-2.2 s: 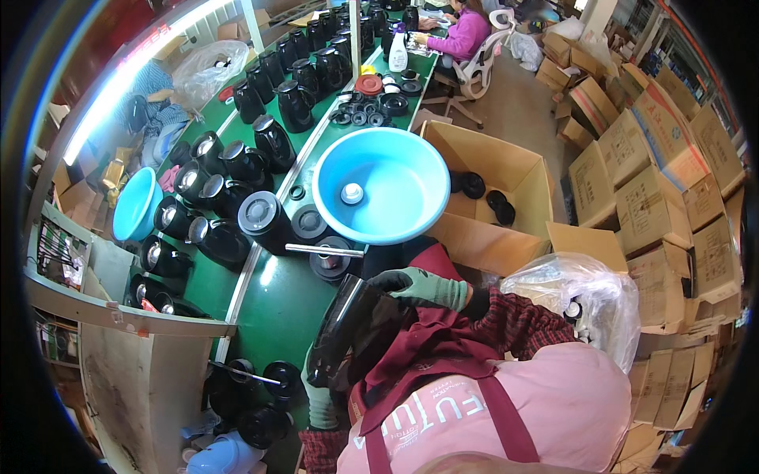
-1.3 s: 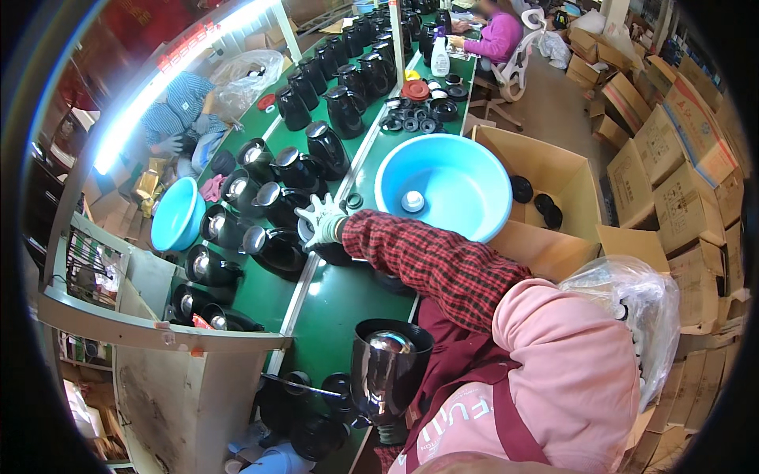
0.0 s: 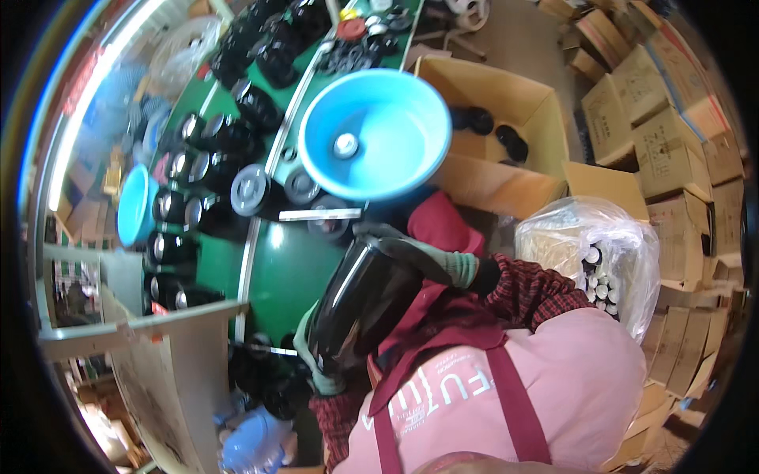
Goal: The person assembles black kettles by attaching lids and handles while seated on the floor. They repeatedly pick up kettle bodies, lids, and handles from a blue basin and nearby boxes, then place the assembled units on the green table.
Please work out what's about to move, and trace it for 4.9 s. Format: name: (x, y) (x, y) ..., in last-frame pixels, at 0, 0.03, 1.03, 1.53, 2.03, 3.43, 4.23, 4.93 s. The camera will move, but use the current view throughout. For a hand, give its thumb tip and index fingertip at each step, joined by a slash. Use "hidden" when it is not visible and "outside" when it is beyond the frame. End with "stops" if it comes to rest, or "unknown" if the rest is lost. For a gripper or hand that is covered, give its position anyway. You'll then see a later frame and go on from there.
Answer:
black kettle body: (362, 302) (364, 295) (366, 303) (372, 299) (377, 293) (430, 253) (429, 269) (429, 269)
black round kettle base: (391, 243) (394, 238) (418, 254) (427, 249) (419, 257) (418, 228) (406, 244) (425, 251)
metal T-handle wrench: (324, 217) (324, 217) (324, 217) (324, 217) (324, 217) (324, 217) (404, 225) (417, 240)
left hand: (344, 331)/(324, 315) (346, 329)/(323, 309) (358, 326)/(341, 297) (359, 321)/(340, 294) (350, 329)/(339, 310) (415, 307)/(396, 279) (389, 228)/(382, 208) (397, 237)/(398, 226)
right hand: (387, 249)/(359, 229) (387, 245)/(361, 237) (407, 231)/(378, 221) (415, 260)/(386, 232) (419, 254)/(388, 222) (433, 228)/(413, 212) (418, 228)/(403, 210) (419, 254)/(410, 217)

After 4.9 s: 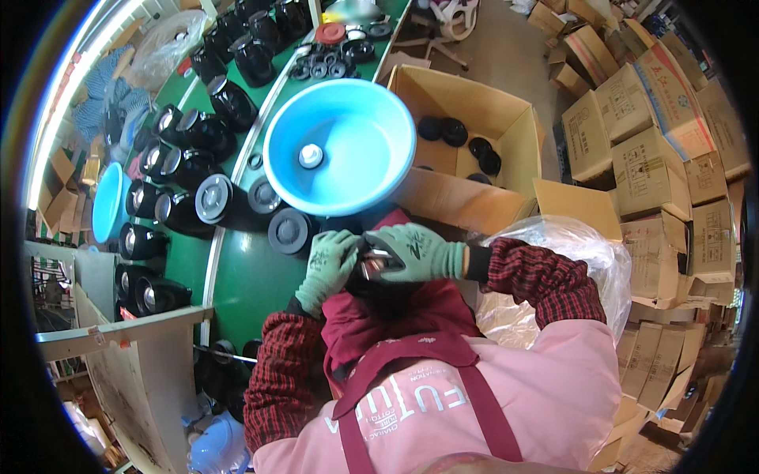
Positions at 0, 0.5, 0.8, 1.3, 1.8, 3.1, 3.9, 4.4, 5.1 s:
black kettle body: (384, 288) (384, 288) (384, 288) (384, 288) (384, 288) (384, 288) (384, 288) (384, 288) (340, 303)
black round kettle base: (377, 273) (377, 277) (377, 277) (377, 277) (377, 277) (377, 277) (377, 277) (377, 277) (341, 285)
metal T-handle wrench: (374, 258) (354, 266) (359, 261) (352, 276) (369, 264) (354, 269) (335, 274) (340, 253) (276, 231)
left hand: (355, 252)/(358, 240) (338, 230)/(333, 218) (342, 233)/(335, 220) (346, 277)/(340, 258) (358, 277)/(365, 261) (333, 269)/(326, 266) (324, 280)/(314, 267) (297, 273)/(295, 258) (363, 315)/(315, 288)
right hand: (375, 272)/(368, 234) (310, 327)/(280, 283) (346, 234)/(343, 220) (334, 256)/(343, 251) (391, 271)/(399, 269) (312, 249)/(307, 243) (304, 253)/(307, 249) (323, 230)/(333, 227) (286, 234)/(286, 218)

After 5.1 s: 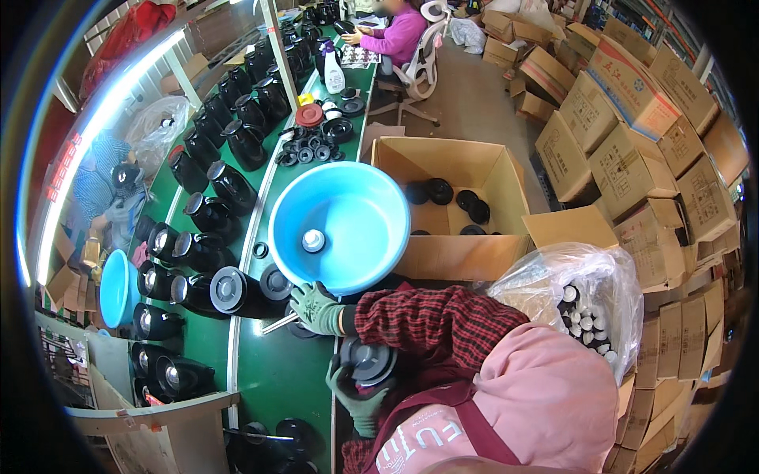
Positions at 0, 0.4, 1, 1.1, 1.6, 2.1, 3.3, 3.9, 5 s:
black kettle body: (368, 374) (307, 381) (290, 377) (297, 384) (293, 387) (286, 384) (295, 383) (295, 378) (190, 331)
white and black stopper lid: (313, 241) (313, 241) (305, 242) (295, 248) (314, 398) (282, 380) (289, 376) (289, 373) (153, 322)
left hand: (390, 382)/(339, 365) (296, 389)/(297, 372) (295, 383)/(297, 369) (293, 391)/(290, 381) (331, 414)/(290, 393) (293, 383)/(258, 371) (290, 375)/(282, 356) (294, 395)/(268, 359) (173, 333)/(161, 306)
right hand: (300, 319)/(298, 304) (322, 231)/(328, 205) (304, 250)/(301, 234) (299, 254)/(295, 235) (317, 394)/(300, 390) (310, 387)/(297, 358) (306, 381)/(293, 353) (308, 379)/(293, 348) (474, 332)/(469, 321)

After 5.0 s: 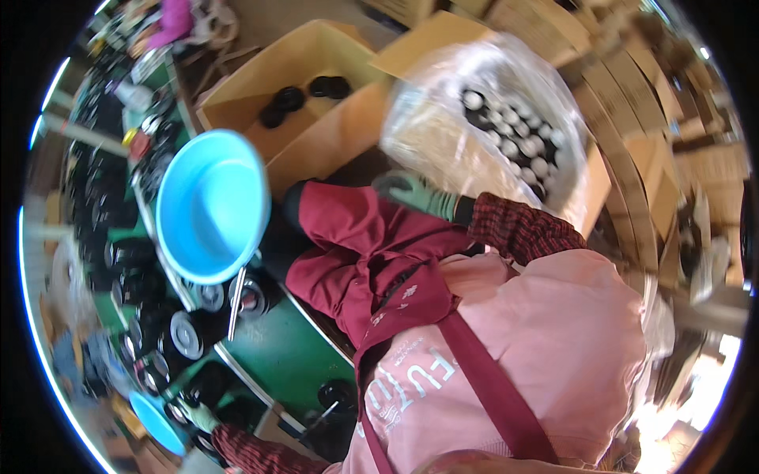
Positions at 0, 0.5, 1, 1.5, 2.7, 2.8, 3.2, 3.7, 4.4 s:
black kettle body: (206, 386) (198, 369) hidden hidden hidden hidden hidden hidden hidden
white and black stopper lid: (180, 409) (173, 389) hidden hidden hidden hidden hidden hidden hidden
stack of black round bases: hidden hidden (348, 110) (358, 141) (278, 125) (286, 117) (294, 140) (264, 248) (253, 241)
stack of black round bases: (330, 88) (330, 88) (330, 88) (330, 88) (330, 88) (330, 88) (330, 88) (338, 105) (312, 123)
left hand: (200, 400)/(176, 392) (241, 307)/(224, 287) (315, 205)/(300, 177) (310, 159)/(295, 163) (270, 130)/(274, 134) (275, 132)/(277, 137) (298, 149)/(293, 157) (260, 254)/(259, 253) (315, 191)/(318, 195)
right hand: (392, 196)/(381, 189) (427, 151)/(418, 147) (342, 106)/(348, 93) (360, 144)/(365, 121) (285, 112)/(279, 119) (291, 106)/(290, 105) (309, 128)/(297, 130) (335, 106)/(331, 90) (305, 113)/(317, 106)

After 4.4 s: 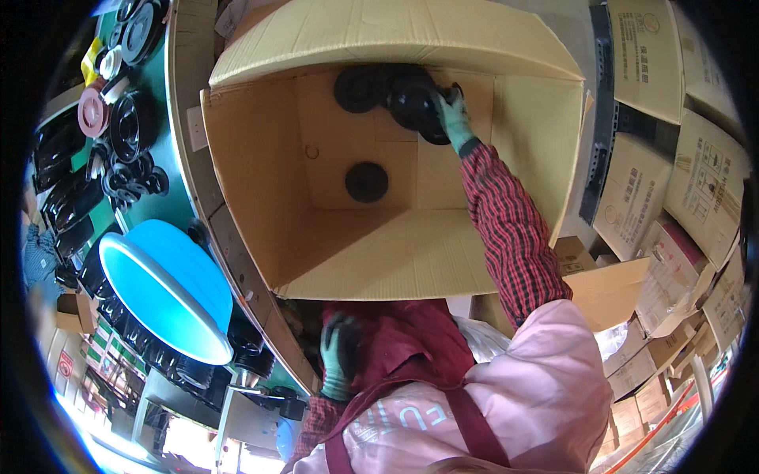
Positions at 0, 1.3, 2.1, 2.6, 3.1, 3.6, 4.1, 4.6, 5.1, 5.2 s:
large blue plastic basin: (167, 292) (167, 292) (167, 296) (146, 331) (552, 456) (546, 376) (504, 346) (508, 335) (530, 354) (536, 349)
stack of black round bases: (421, 108) (313, 308) (207, 366) hidden hidden hidden hidden hidden hidden hidden
clear plastic liner bag: (492, 338) (492, 338) (492, 338) (492, 338) (492, 338) (492, 338) (492, 338) (492, 338) (482, 285) (500, 307)
left hand: (345, 333)/(347, 321) (333, 331)/(291, 294) (231, 359)/(221, 364) (132, 410)/(113, 387) (515, 309)/(550, 284) (526, 315)/(576, 312) (483, 287)/(527, 284) (484, 281)/(541, 266) (431, 222)/(441, 194) (460, 233)/(459, 223)
right hand: (426, 96)/(451, 88) (359, 260)/(354, 220) (256, 323)/(256, 298) (309, 326)/(317, 303) (497, 435)/(512, 445) (500, 376)/(529, 377) (461, 364)/(487, 358) (469, 355)/(504, 355) (478, 357)/(509, 363) (483, 354)/(513, 357)

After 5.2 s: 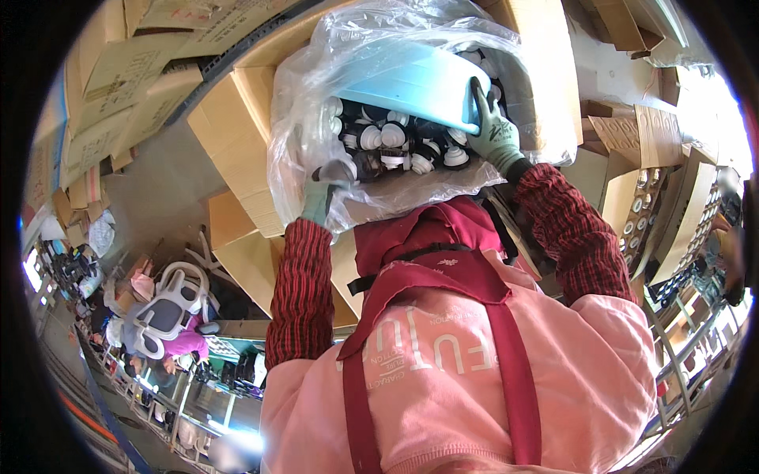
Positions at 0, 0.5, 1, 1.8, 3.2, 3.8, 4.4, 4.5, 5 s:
large blue plastic basin: (409, 89) (429, 93) (411, 113) (429, 122) (353, 368) (378, 378) stops
clear plastic liner bag: (397, 118) (426, 116) (417, 122) (520, 5) stops
heap of white and black stopper lids: (394, 140) (409, 120) (398, 121) (410, 122) (353, 367) (379, 379) stops
left hand: (332, 172)/(335, 165) (343, 190)/(349, 171) (356, 213)/(349, 194) (261, 222)/(241, 204) (400, 345)/(391, 337) (389, 307)/(389, 301) (410, 329)/(401, 350) (398, 336)/(390, 356) (414, 343)/(399, 364)
right hand: (463, 128)/(478, 81) (459, 128)/(479, 91) (437, 138)/(437, 123) (486, 165)/(476, 159) (347, 332)/(336, 318) (421, 136)/(414, 126) (493, 100)/(486, 96) (495, 109)/(488, 106) (410, 174)/(403, 173)

